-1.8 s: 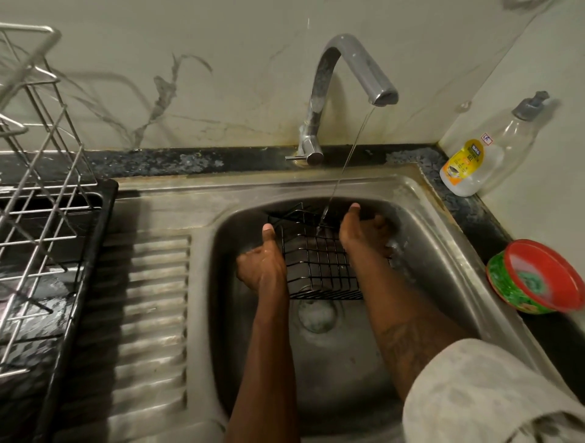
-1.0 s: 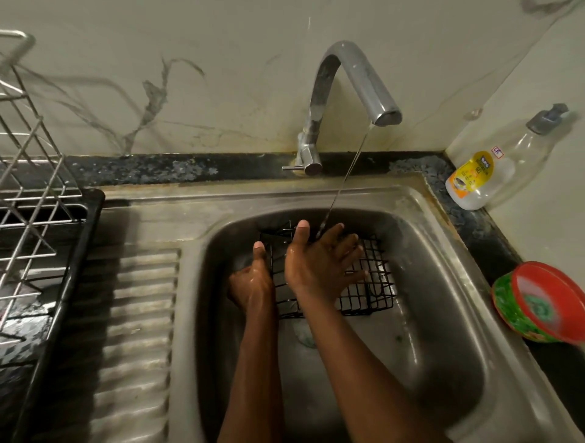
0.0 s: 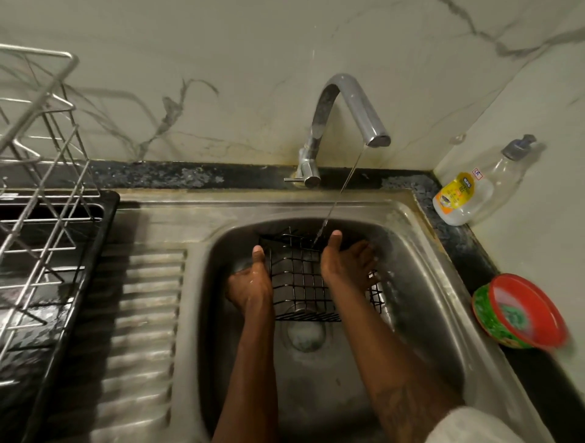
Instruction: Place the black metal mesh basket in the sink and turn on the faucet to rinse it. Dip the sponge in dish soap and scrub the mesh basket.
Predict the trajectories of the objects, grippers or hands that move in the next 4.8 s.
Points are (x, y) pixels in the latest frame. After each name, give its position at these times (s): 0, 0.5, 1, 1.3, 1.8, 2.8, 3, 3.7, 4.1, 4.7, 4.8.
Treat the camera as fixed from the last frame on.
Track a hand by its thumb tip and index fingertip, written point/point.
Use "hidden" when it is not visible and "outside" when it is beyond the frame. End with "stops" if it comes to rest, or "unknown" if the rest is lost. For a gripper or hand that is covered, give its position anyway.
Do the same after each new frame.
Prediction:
black wire mesh basket: (318, 279) (316, 266) (338, 269) (317, 282) (316, 274) (307, 287) (309, 288) (322, 290) (319, 290) (310, 287) (310, 287)
chrome faucet lever: (295, 180) (295, 180) (295, 180) (295, 180) (295, 180) (295, 180) (295, 180) (300, 176) (306, 173) (317, 168) (317, 168)
left hand: (258, 247)/(264, 276) (282, 227)/(302, 251) (367, 251)/(383, 249) (260, 275)/(256, 276) (261, 278)/(261, 272) (262, 284)/(260, 280) (264, 288)/(260, 287) (316, 186)/(319, 185) (324, 203)/(324, 176) (426, 256)/(428, 252) (458, 273)/(456, 267)
right hand: (335, 233)/(363, 240) (295, 224)/(341, 224) (348, 221)/(374, 220) (372, 235)/(365, 237) (369, 235)/(355, 242) (355, 242)/(353, 262) (354, 246)/(356, 260) (359, 245)/(362, 245) (363, 249)/(363, 243) (450, 264)/(444, 251) (492, 269)/(482, 259)

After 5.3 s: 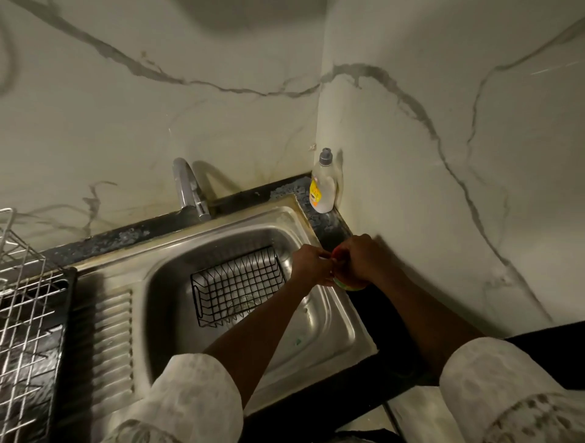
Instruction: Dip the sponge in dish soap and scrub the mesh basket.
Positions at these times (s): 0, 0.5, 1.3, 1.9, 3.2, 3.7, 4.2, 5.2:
black wire mesh basket: (239, 286) (239, 286) (240, 287) (249, 285) hidden (260, 282) (260, 281) (257, 286)
small green sponge: hidden hidden (230, 273) (241, 256) (202, 275) (209, 278) (217, 274) (232, 265)
left hand: (334, 266)/(333, 262) (333, 265)/(333, 261) (189, 286)/(191, 292) (199, 281)/(200, 290) unknown
right hand: (335, 262)/(338, 259) (338, 261)/(347, 253) (227, 276)/(231, 269) (245, 261)/(241, 255) (211, 285)/(208, 286) (212, 278)/(211, 279) (217, 283)/(216, 286) (239, 267)/(235, 263)

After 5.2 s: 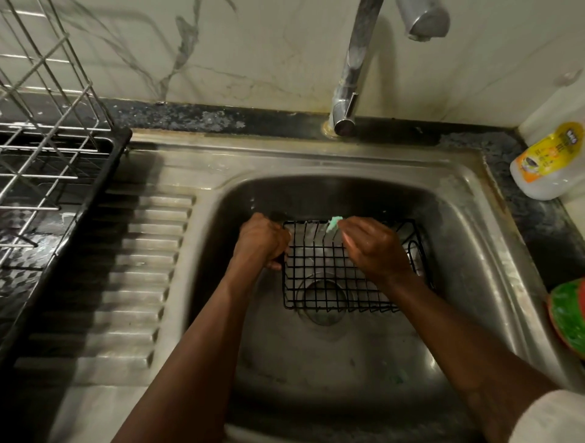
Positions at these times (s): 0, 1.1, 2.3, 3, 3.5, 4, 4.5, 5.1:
small green sponge: (334, 224) (353, 232) (399, 220) (371, 239) (352, 251) (372, 248) (318, 251) (381, 250)
right hand: (349, 230)/(342, 221) (364, 233)/(362, 236) (410, 227)/(405, 222) (354, 254)/(350, 247) (360, 254)/(361, 255) (375, 253)/(379, 248) (319, 256)/(318, 255) (396, 255)/(386, 256)

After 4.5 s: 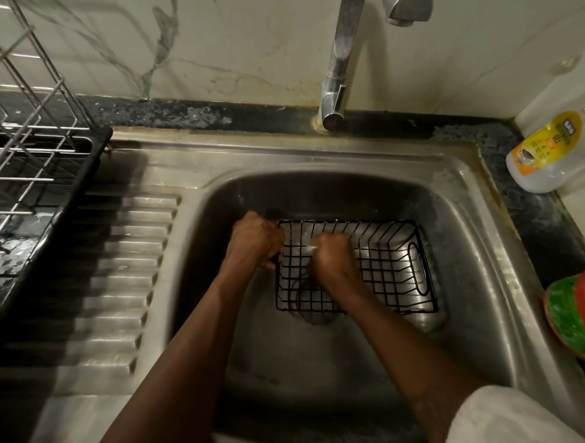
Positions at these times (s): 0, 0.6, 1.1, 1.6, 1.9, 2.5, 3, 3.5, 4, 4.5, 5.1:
black wire mesh basket: (353, 267) (352, 263) (353, 260) (351, 263) (352, 261) (351, 260) (349, 254) (347, 260) stops
small green sponge: (311, 249) (375, 246) hidden hidden hidden (375, 258) (298, 247) (298, 259) (299, 273) (315, 256) (325, 260)
left hand: (280, 234)/(278, 241) (281, 232)/(280, 240) (275, 231)/(274, 239) (277, 231)/(275, 237) (275, 230)/(272, 234) (277, 228)/(275, 233) (284, 237)/(286, 222) (284, 234)/(285, 218) (286, 234)/(281, 217) (284, 235)/(277, 219) (284, 233)/(283, 223)
right hand: (312, 254)/(311, 253) (390, 252)/(380, 253) (286, 258)/(283, 253) (386, 253)/(379, 247) (289, 265)/(289, 264) (382, 266)/(382, 256) (300, 250)/(297, 249) (290, 272)/(287, 275) (300, 272)/(295, 270) (322, 253)/(317, 255) (329, 273)/(314, 262)

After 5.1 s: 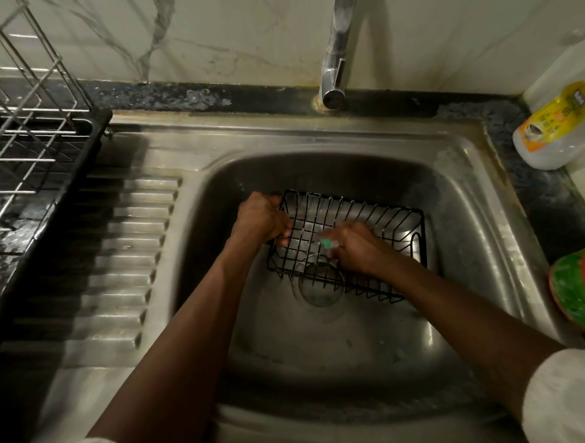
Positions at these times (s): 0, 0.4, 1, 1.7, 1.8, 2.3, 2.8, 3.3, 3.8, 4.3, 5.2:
small green sponge: (327, 244) (319, 267) (321, 270) (335, 253) (342, 236) (333, 251) (340, 248) (349, 242) (359, 238) (363, 251) hidden
left hand: (285, 217)/(285, 207) (285, 217)/(284, 206) (286, 217)/(286, 203) (281, 200)/(281, 218) (278, 192)/(282, 218) (270, 187)/(273, 211) (270, 193)/(262, 206) (273, 189)/(254, 206) stops
right hand: (331, 257)/(317, 246) (331, 277)/(323, 275) (330, 272)/(322, 272) (339, 251)/(338, 256) (343, 240)/(345, 245) (332, 250)/(334, 260) (339, 250)/(339, 249) (351, 250)/(353, 241) (361, 246)/(364, 243) (365, 250)/(364, 243) (384, 292)/(377, 288)

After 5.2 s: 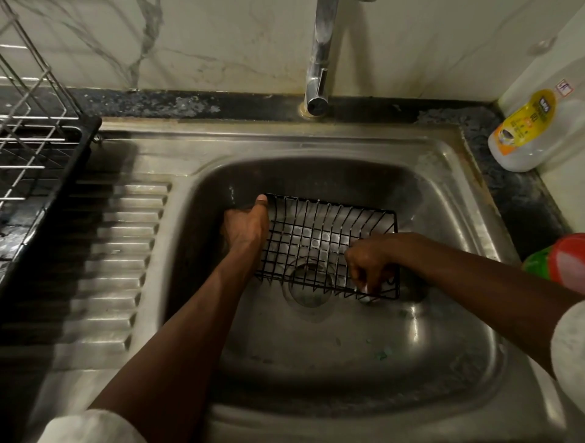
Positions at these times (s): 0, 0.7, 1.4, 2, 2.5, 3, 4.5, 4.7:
black wire mesh basket: (329, 247) (341, 246) (347, 247) (351, 251) (364, 252) (364, 252) (341, 248) (338, 249)
small green sponge: hidden hidden hidden (329, 220) hidden hidden (273, 205) (341, 204)
left hand: (260, 196)/(246, 207) (267, 208)/(271, 227) (272, 209)/(274, 226) (306, 202)/(311, 216) (563, 240)/(565, 241) (575, 278)/(582, 267) (271, 213)/(268, 223) (267, 219)/(267, 228)
right hand: (370, 291)/(365, 287) (348, 239)/(346, 234) (287, 230)/(285, 236) (338, 234)/(328, 215) outside outside (271, 210)/(275, 221) (345, 213)/(342, 201)

